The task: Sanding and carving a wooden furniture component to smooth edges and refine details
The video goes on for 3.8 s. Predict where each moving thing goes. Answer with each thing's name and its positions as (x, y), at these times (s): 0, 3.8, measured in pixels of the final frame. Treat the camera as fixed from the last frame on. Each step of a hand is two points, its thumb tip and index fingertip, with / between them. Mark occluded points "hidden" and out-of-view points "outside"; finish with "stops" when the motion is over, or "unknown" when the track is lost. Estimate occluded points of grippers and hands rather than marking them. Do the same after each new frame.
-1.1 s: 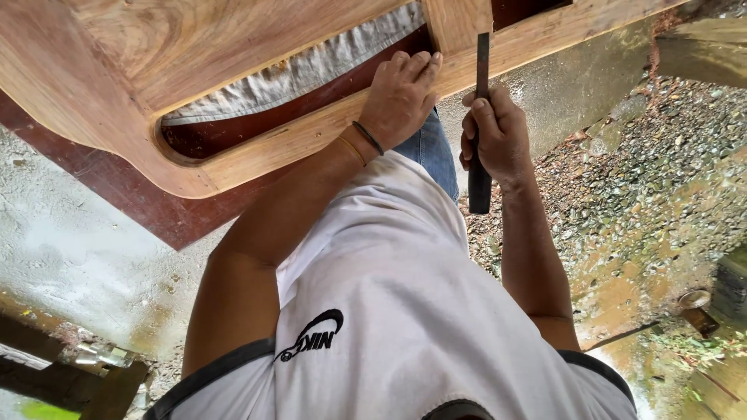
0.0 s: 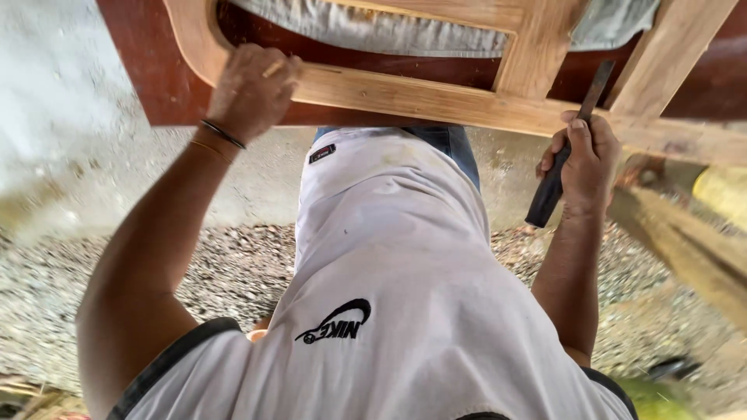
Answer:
black-handled chisel: (570, 144) outside
right hand: (574, 123)/(562, 121) (517, 39)/(518, 40)

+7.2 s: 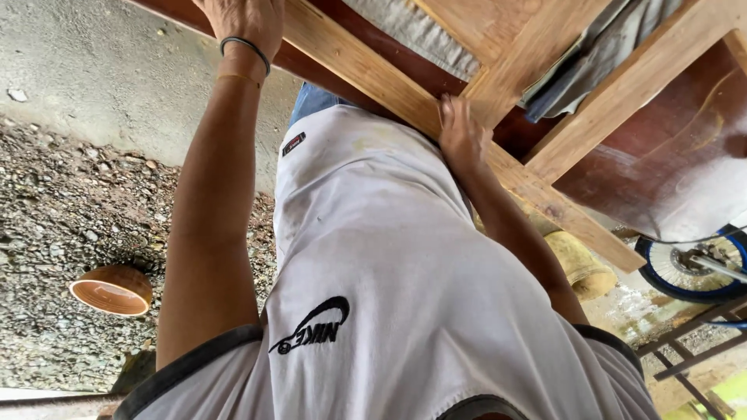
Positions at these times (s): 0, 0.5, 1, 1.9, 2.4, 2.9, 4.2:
reddish-brown sandpaper piece: (445, 103) (452, 110) (445, 80) (428, 10) (409, 63) outside outside
right hand: (448, 106)/(449, 102) (452, 114)/(464, 117) (479, 87)/(487, 83) (429, 19)/(446, 24) (405, 64)/(418, 75) outside outside

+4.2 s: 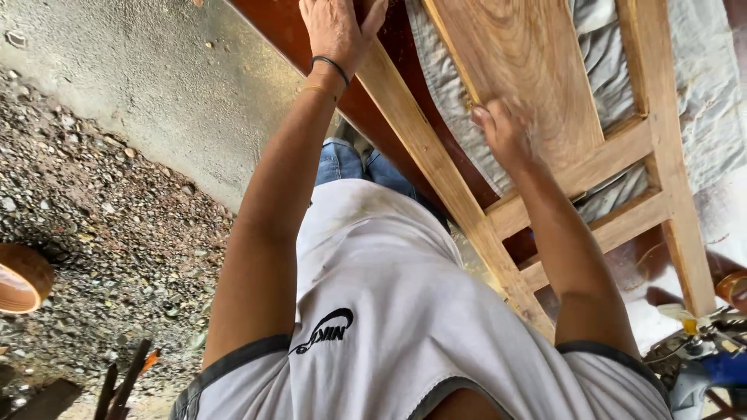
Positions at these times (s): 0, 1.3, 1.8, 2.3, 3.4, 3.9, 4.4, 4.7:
reddish-brown sandpaper piece: (476, 111) outside outside outside outside outside outside outside
left hand: (382, 2)/outside outside outside outside outside unknown
right hand: (480, 109)/(489, 119) outside (391, 1)/outside (388, 5)/outside outside outside outside outside

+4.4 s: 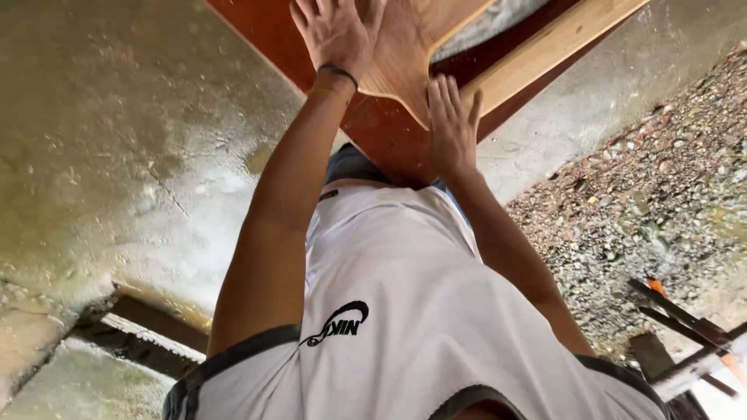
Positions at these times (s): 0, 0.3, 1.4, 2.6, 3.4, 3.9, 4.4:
right hand: (432, 111)/(432, 77) (431, 115)/(427, 71) (452, 114)/(442, 79) (447, 117)/(453, 75) unknown

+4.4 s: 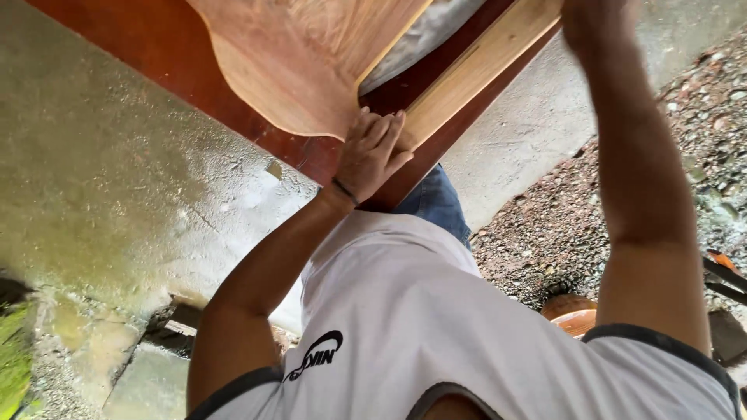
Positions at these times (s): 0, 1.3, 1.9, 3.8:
reddish-brown sandpaper piece: hidden (352, 82) (352, 83) (393, 32)
left hand: (416, 150)/(406, 112) (268, 56)/outside (263, 47)/outside (300, 22)/outside
right hand: outside/(565, 4) (336, 110)/(350, 79) (331, 117)/(349, 79) (379, 80)/(388, 37)

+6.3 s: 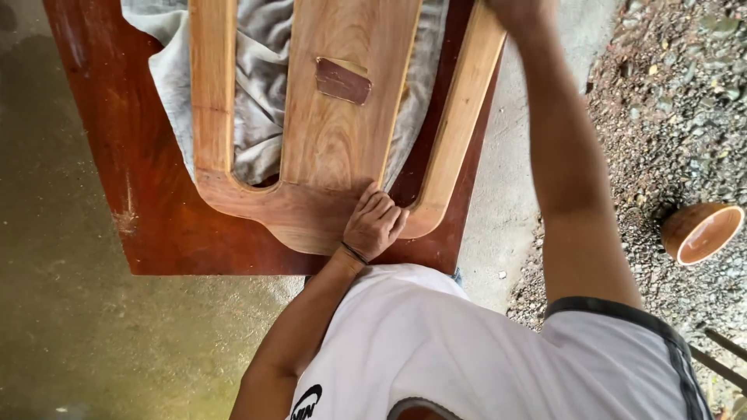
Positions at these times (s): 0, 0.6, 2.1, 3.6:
gray-green sandpaper piece: hidden hidden (432, 187) (373, 208)
left hand: (405, 206)/(395, 217) (410, 205)/(397, 210) (368, 202)/(363, 193) (357, 203)/(347, 191)
right hand: (473, 2)/(481, 0) outside (425, 187)/(433, 197) (382, 218)/(386, 203)

